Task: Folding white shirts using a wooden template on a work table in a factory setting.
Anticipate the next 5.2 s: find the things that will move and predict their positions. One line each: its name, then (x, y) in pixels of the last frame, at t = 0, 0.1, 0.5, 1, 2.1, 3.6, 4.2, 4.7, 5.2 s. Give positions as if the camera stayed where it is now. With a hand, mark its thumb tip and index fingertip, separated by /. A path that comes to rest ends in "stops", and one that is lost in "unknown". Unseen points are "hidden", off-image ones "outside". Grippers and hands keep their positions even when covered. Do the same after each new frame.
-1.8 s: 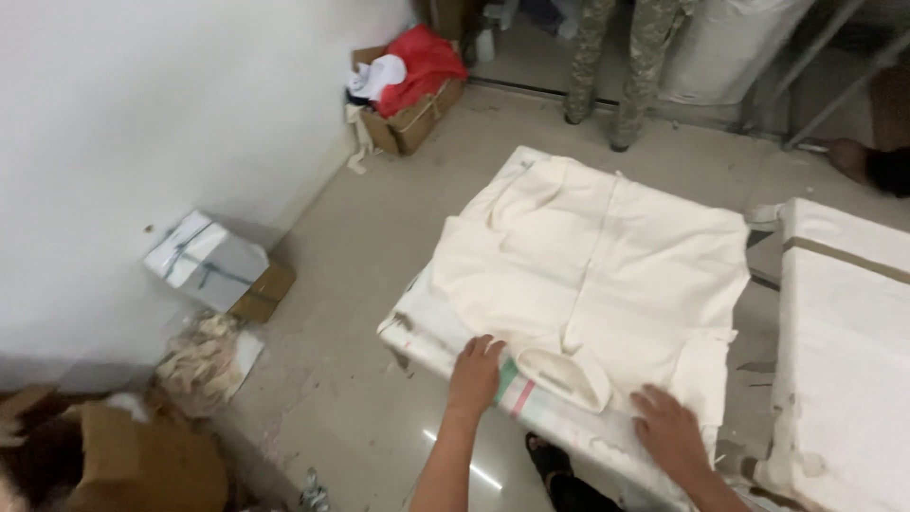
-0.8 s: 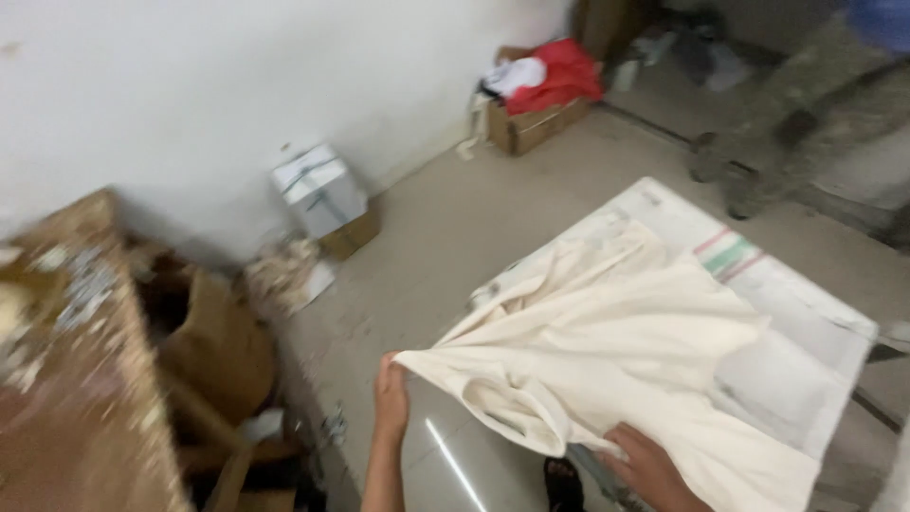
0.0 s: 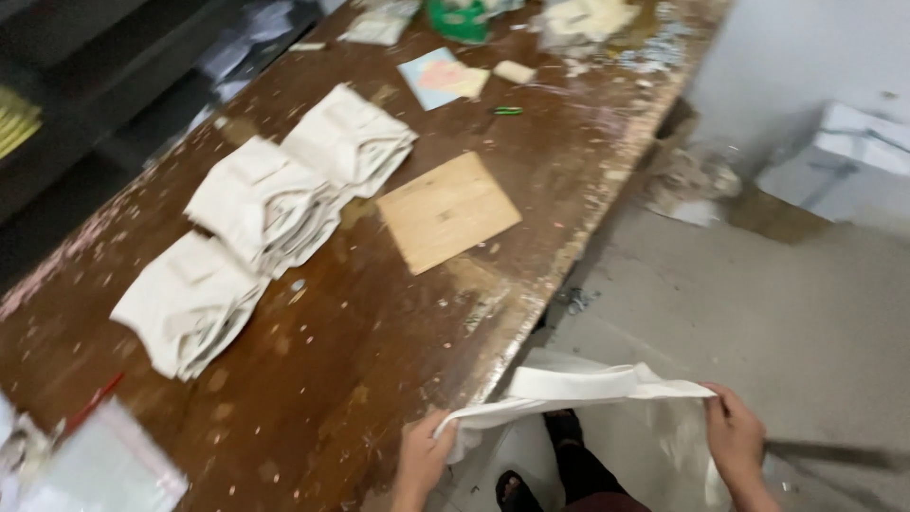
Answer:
white long-sleeved shirt: (583, 398) (589, 373) (595, 280) (393, 320) (443, 363) (402, 348) (385, 340) stops
wooden folding template board: (448, 212) (448, 212) (448, 212) (448, 212) (448, 212) (448, 212) (443, 195) (458, 196) (458, 186)
left hand: (455, 421)/(462, 422) (470, 411)/(472, 414) (490, 368)/(491, 379) unknown
right hand: (713, 399)/(702, 391) (708, 361)/(702, 360) (651, 173)/(647, 166) (217, 362)/(217, 366) (477, 275)/(485, 277) (446, 278)/(451, 259) (459, 221)/(487, 215) (462, 209)/(488, 205) (496, 250)/(501, 237)

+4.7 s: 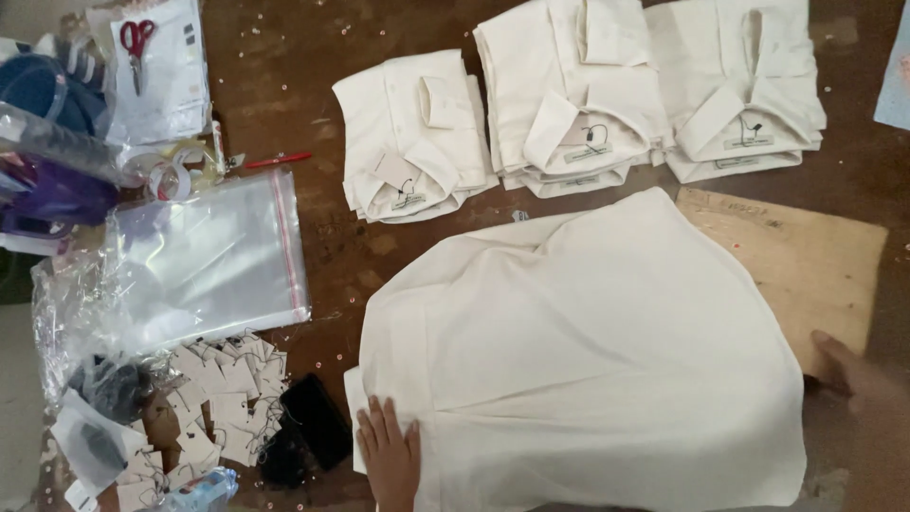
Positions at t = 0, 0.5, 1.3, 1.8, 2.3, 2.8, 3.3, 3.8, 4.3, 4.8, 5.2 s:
white long-sleeved shirt: (576, 363) (576, 363) (576, 363) (576, 363) (576, 363) (576, 363) (576, 363) (582, 358) (590, 365) (589, 350) (583, 349)
wooden folding template board: (796, 277) (822, 285) (550, 365) (408, 403) (404, 399) (399, 411) (406, 419) (386, 399) stops
left hand: (415, 427)/(385, 402) (414, 408)/(395, 383) (355, 435)/(346, 418) (314, 417)/(276, 406) (306, 399)/(271, 387) (382, 447)/(367, 416) (430, 489)/(416, 460) outside outside (374, 465)/(352, 415) (446, 500)/(449, 481)
right hand: (814, 334)/(845, 351) (798, 417)/(820, 408) (626, 415)/(628, 417) (484, 431)/(493, 428) (477, 439)/(490, 450) (475, 448)/(494, 456) outside/(579, 487) (651, 507)/(640, 501) outside (691, 471)/(715, 455) (557, 493)/(556, 453)

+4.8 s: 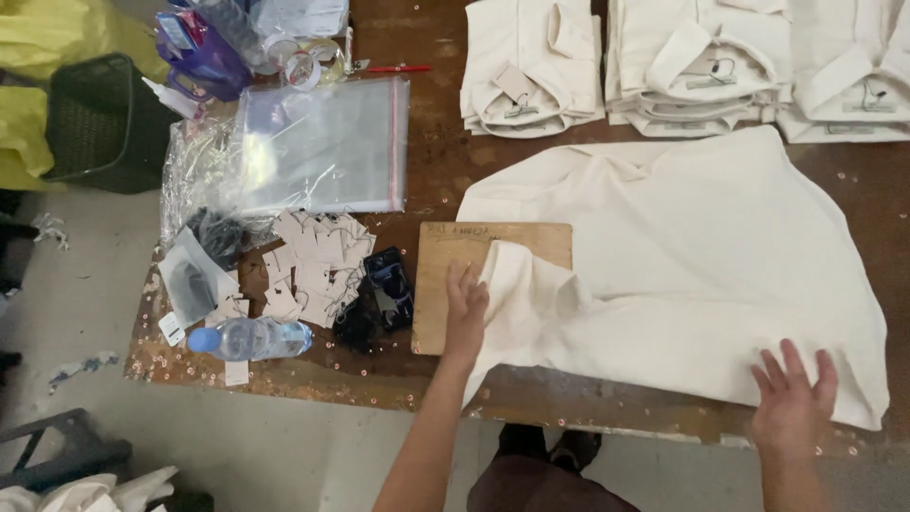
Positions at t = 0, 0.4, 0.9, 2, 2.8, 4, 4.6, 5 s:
white long-sleeved shirt: (675, 277) (662, 289) (647, 293) (651, 283) (647, 290) (667, 278) stops
left hand: (486, 296)/(458, 268) (524, 369)/(531, 351) (575, 326)/(592, 308) (631, 337)/(637, 310) (605, 244)/(605, 217) (540, 382)/(545, 378) (575, 344)/(571, 323) (524, 323)/(513, 304)
right hand: (787, 361)/(812, 355) (623, 396)/(628, 362) (826, 354)/(840, 326) (686, 369)/(687, 335) (796, 218)/(814, 201) (618, 379)/(604, 327) (673, 191)/(658, 186) (849, 300)/(812, 293)

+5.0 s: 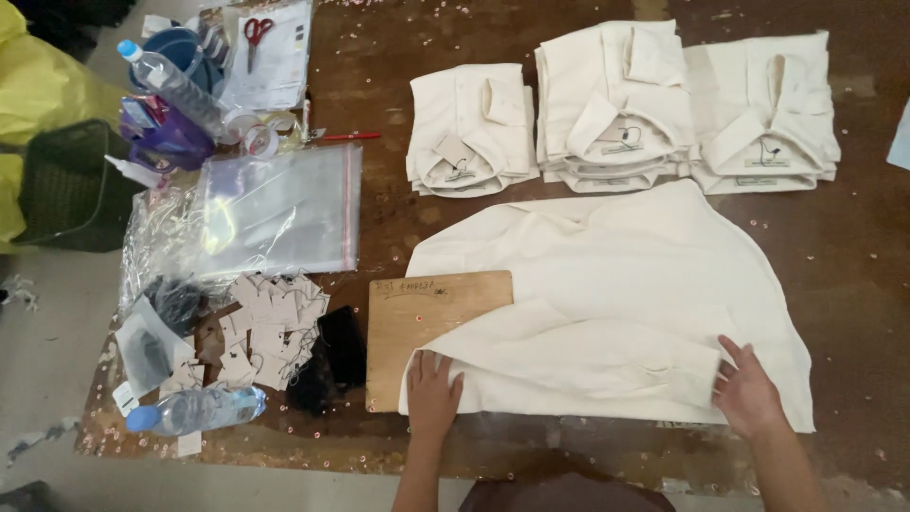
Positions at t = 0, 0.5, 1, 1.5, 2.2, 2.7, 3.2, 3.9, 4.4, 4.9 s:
white long-sleeved shirt: (604, 320) (610, 309) (606, 299) (591, 295) (597, 328) (602, 349) (601, 348) (597, 338) (594, 328) (584, 345)
left hand: (460, 374)/(450, 356) (461, 367)/(456, 343) (466, 340)/(461, 327) (467, 228)/(451, 211) (437, 318)/(438, 334) (427, 326)/(432, 342) (446, 327)/(439, 313) (439, 325)/(444, 309) (433, 319)/(439, 307) (490, 343)/(497, 345)
right hand: (737, 345)/(712, 337) (723, 330)/(736, 294) (680, 310)/(684, 296) (672, 194)/(664, 168) (738, 347)/(739, 338) (746, 369)/(743, 360) (601, 313)/(610, 284) (680, 272)/(698, 239) (616, 231)/(616, 226) (558, 493)/(572, 499)

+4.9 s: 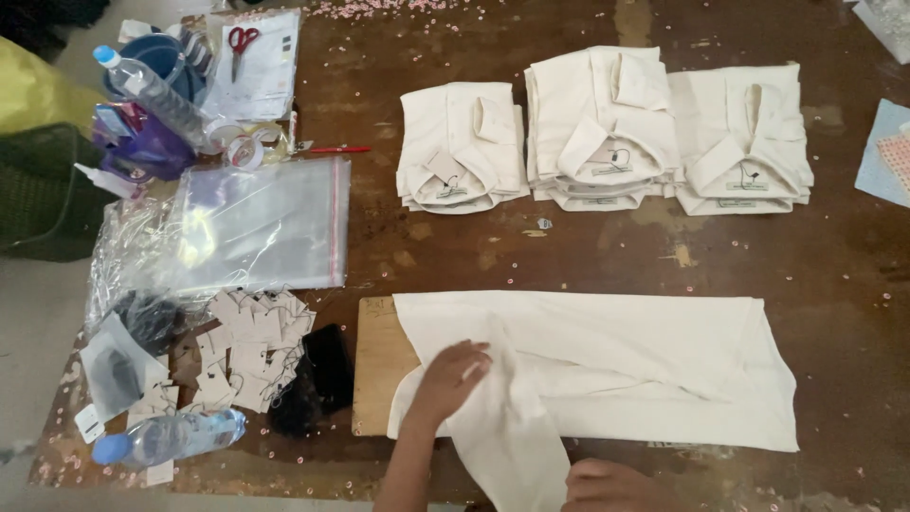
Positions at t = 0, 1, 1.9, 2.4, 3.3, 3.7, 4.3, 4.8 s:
white long-sleeved shirt: (583, 370) (557, 374) (615, 369) (607, 370) (579, 370) (564, 381) (577, 385) (554, 385)
left hand: (486, 366)/(491, 367) (416, 397)/(415, 376) (621, 361)/(595, 339) (802, 451)/(774, 403) (734, 435)/(717, 423) (682, 448)/(671, 432) (758, 450)/(736, 416) (715, 440)/(680, 400)
right hand: outside (463, 400)/(467, 374) (776, 338)/(782, 308) (781, 335)/(784, 308) (703, 315)/(699, 313) (670, 325)/(667, 319) (730, 405)/(711, 390) (703, 405)/(679, 396)

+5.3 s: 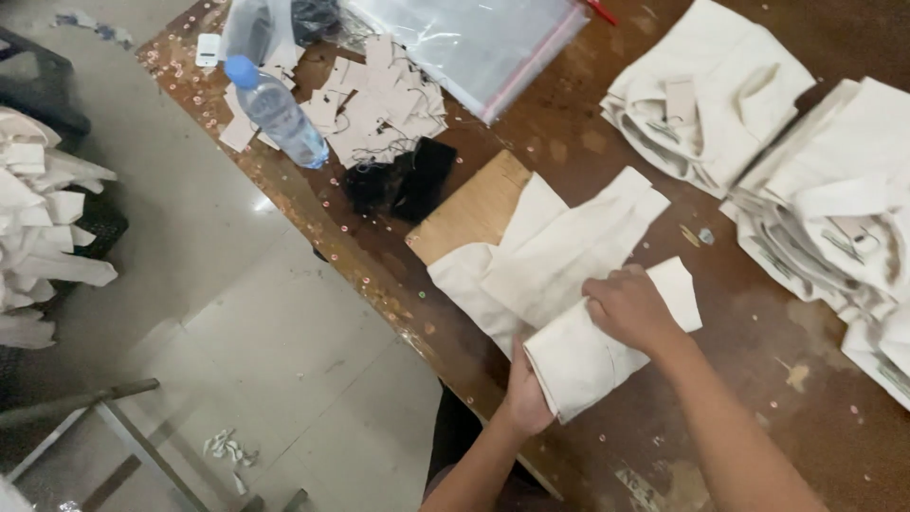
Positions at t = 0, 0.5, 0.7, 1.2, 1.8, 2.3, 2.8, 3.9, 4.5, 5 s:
white long-sleeved shirt: (569, 292) (523, 255) (513, 252) (538, 294) (591, 360) (591, 363) (595, 346) (595, 331) (580, 318) (522, 227)
wooden folding template board: (469, 208) (469, 208) (469, 208) (510, 215) (611, 456) (583, 459) (592, 434) (734, 446) stops
left hand: (514, 334)/(577, 321) (443, 265)/(459, 268) (437, 270)/(439, 274) (458, 271)/(448, 269) (510, 433)/(515, 421) (513, 389)/(504, 376) (527, 379)/(517, 368) (546, 390)/(526, 376) (523, 378)/(519, 386) (460, 269)/(445, 286)
right hand: (596, 298)/(600, 308) (476, 209)/(468, 201) (492, 190)/(488, 164) (592, 257)/(605, 247) (661, 374)/(659, 336) (623, 453)/(611, 454) (610, 428)/(597, 428) unknown

